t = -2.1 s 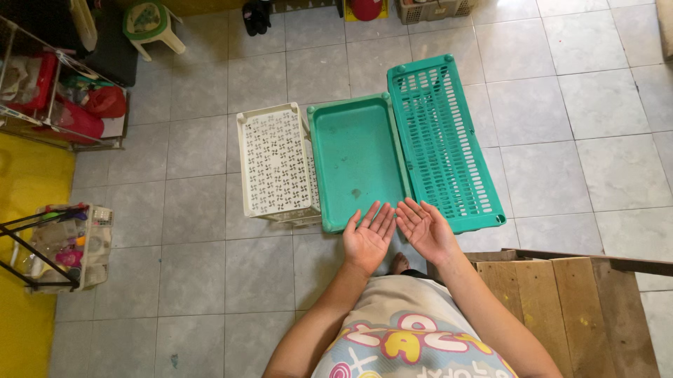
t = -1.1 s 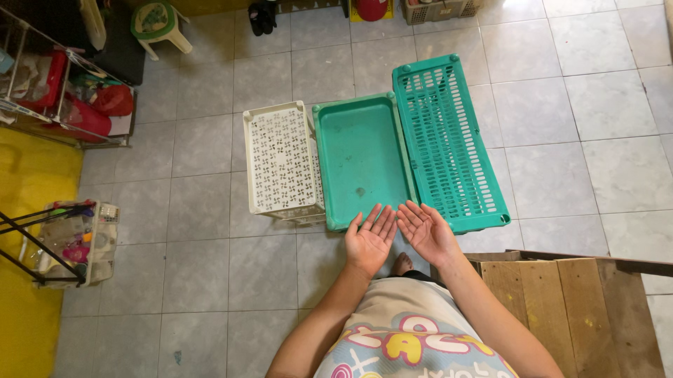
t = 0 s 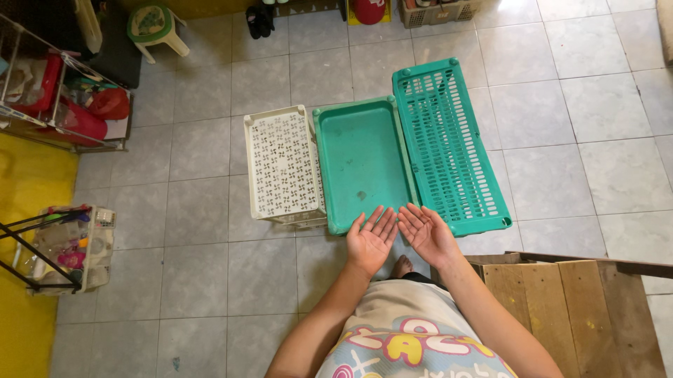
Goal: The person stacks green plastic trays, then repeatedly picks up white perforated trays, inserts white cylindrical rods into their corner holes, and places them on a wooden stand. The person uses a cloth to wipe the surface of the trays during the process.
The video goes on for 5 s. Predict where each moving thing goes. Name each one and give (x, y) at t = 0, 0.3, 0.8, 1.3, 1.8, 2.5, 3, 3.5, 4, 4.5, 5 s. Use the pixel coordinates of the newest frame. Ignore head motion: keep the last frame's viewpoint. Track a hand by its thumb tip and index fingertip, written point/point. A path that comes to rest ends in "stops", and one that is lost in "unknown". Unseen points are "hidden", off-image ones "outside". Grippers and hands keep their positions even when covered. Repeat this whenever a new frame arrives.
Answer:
green solid-tray rack: (365, 165) (365, 165) (365, 165) (365, 165) (364, 152) (363, 139) (353, 117) (364, 125) stops
green slotted rack: (450, 147) (450, 147) (450, 147) (450, 147) (450, 147) (450, 147) (450, 147) (450, 147) (457, 134) (448, 94) (447, 100)
left hand: (363, 214)/(381, 208) (366, 215)/(380, 212) (313, 200)/(317, 206) (315, 193)/(330, 202) (348, 194)/(351, 213) (343, 177)/(351, 198) (332, 155)/(339, 176) (387, 183)/(389, 198) (432, 191)/(433, 220) (420, 163)/(425, 178) (393, 168)/(394, 170)
right hand: (426, 208)/(409, 205) (415, 209)/(401, 207) (347, 196)/(341, 194) (341, 199)/(341, 197) (393, 199)/(394, 201) (397, 184)/(394, 191) (384, 160)/(381, 163) (448, 204)/(449, 201) (467, 204)/(461, 211) (455, 163)/(448, 168) (419, 174)/(412, 175)

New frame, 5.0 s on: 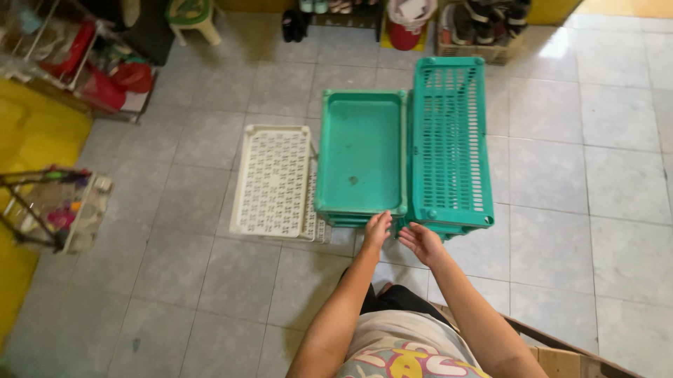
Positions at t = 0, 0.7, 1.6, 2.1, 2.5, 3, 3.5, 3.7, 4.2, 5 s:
white perforated tray: (272, 182) (287, 195) (372, 268) (377, 272) (388, 278) (387, 282) (380, 289) (380, 278) (381, 270) (383, 277)
white rack with rods: (312, 205) (298, 249) hidden hidden hidden hidden hidden hidden hidden hidden
left hand: (388, 210)/(389, 211) (254, 240)/(247, 233) (400, 314)/(407, 316) (314, 285)/(314, 270) (324, 295)/(321, 291) (324, 295)/(321, 296) (309, 275)/(314, 263) (386, 320)/(393, 314) (422, 340)/(437, 341) (423, 344)/(439, 344)
right hand: (413, 222)/(407, 221) (310, 239)/(316, 233) (434, 265)/(434, 254) (423, 283)/(429, 270) (320, 309)/(310, 291) (317, 306)/(312, 295) (397, 308)/(404, 299) (446, 337)/(451, 324) (424, 332)/(435, 323) (426, 337)/(432, 331)

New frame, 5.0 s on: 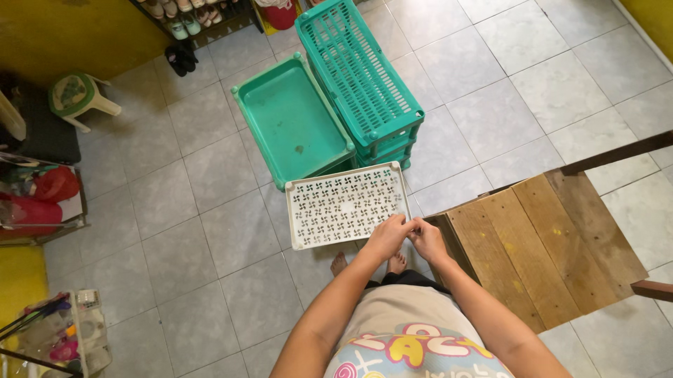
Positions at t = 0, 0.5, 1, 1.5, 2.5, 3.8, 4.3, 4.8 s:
white perforated tray: (348, 207) (345, 207) (348, 220) (355, 223) (361, 218) (353, 211) (348, 205) (343, 206)
left hand: (403, 235)/(414, 226) (390, 177)/(388, 156) (402, 182)/(396, 177) (404, 186)/(402, 177) (297, 188)/(307, 190) (302, 223)/(311, 223) (300, 239)/(307, 234) (295, 231)/(300, 227)
right hand: (408, 233)/(410, 226) (402, 166)/(397, 169) (391, 173)/(391, 178) (392, 168)/(386, 174) (283, 196)/(302, 190) (276, 196)/(289, 186) (313, 253)/(308, 244) (306, 248)/(304, 237)

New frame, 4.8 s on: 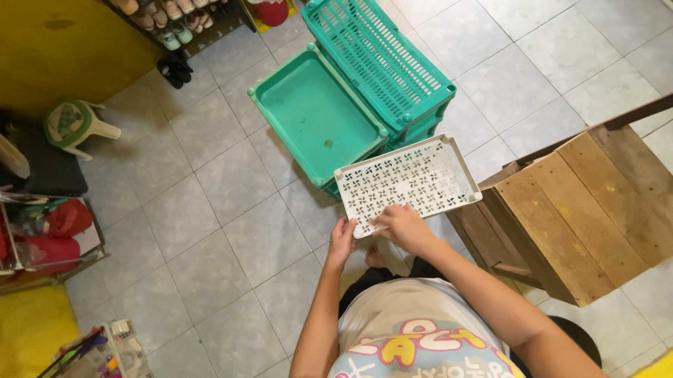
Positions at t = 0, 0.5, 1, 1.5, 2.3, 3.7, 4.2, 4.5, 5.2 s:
white perforated tray: (405, 187) (405, 185) (406, 195) (409, 199) (402, 196) (399, 194) (423, 175) (523, 181) (639, 213)
left hand: (353, 221)/(354, 217) (347, 177)/(337, 173) (342, 174)/(346, 175) (335, 176)/(346, 175) (355, 227)/(358, 235) (344, 213)/(348, 221) (364, 190)/(371, 201) (470, 183)/(455, 172) (609, 184)/(600, 172)
right hand: (380, 233)/(375, 223) (451, 126)/(450, 137) (442, 135)/(448, 148) (355, 176)/(356, 172) (398, 144)/(398, 135) (441, 191)/(466, 174) (504, 187)/(496, 188) (605, 229)/(592, 229) outside

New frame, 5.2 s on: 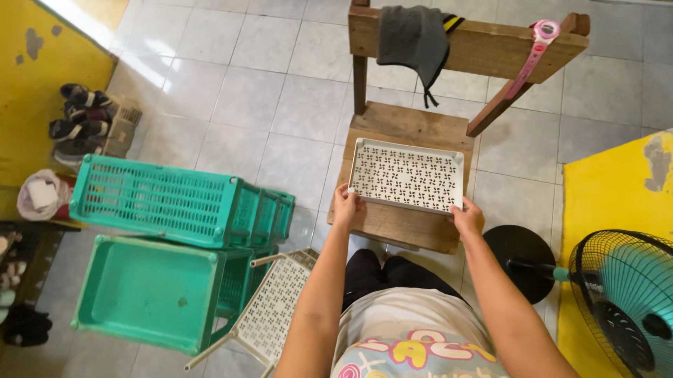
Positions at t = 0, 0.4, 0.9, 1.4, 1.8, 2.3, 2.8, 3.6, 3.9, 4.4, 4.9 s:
white perforated tray: (407, 176) (405, 170) (391, 171) stops
white rack with rods: (276, 307) (276, 307) (276, 307) (276, 307) (271, 303) (273, 299) (279, 290) (271, 288) (274, 288) (265, 287) (264, 284)
white cylindrical rod: (320, 277) (320, 277) (320, 277) (320, 277) (318, 277) (311, 278) (310, 274) (286, 280) (285, 291) (258, 307) (226, 316)
left hand: (356, 189)/(348, 182) (358, 181)/(357, 180) (334, 213)/(337, 208) (250, 339)/(244, 336) (236, 376)/(234, 372) (240, 368)/(240, 364) (247, 356)/(247, 349) (243, 350)/(242, 343) (244, 348)/(244, 340) (286, 311)/(276, 299) (289, 294)/(291, 293)
right hand: (450, 204)/(459, 194) (445, 192)/(456, 184) (393, 200)/(394, 195) (286, 286)/(293, 281) (303, 289)/(305, 287) (307, 286)/(312, 285) (317, 275)/(317, 271) (297, 274)/(294, 268) (299, 278)/(302, 272) (286, 290)/(287, 282) (277, 292)/(276, 284)

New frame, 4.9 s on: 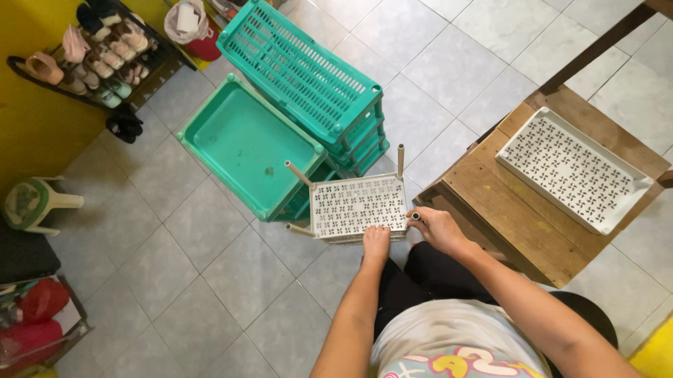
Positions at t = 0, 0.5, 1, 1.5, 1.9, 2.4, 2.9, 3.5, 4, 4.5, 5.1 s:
white cylindrical rod: (412, 218) (404, 193) (590, 133) (540, 127) (521, 62) stops
white cylindrical rod: (401, 162) (401, 162) (401, 162) (401, 162) (402, 159) (401, 157) (405, 158) (408, 160) (434, 121) (539, 158) hidden
left hand: (385, 230)/(386, 231) (383, 231)/(384, 233) (388, 233)/(391, 227) (389, 195)/(384, 187) (396, 199)/(390, 174) (402, 209)/(383, 176) (403, 210)/(384, 180) (405, 212)/(387, 179) (405, 207)/(387, 174) (523, 191)/(525, 161) (467, 195)/(465, 181)
right hand: (408, 224)/(409, 215) (400, 206)/(413, 203) (609, 132)/(610, 133) (514, 145)/(519, 140) (398, 164)/(395, 155) (393, 161)/(400, 156) (398, 162)/(402, 157) (400, 165)/(406, 160) (425, 130)/(429, 127) (542, 170)/(545, 165) (503, 165)/(499, 159)

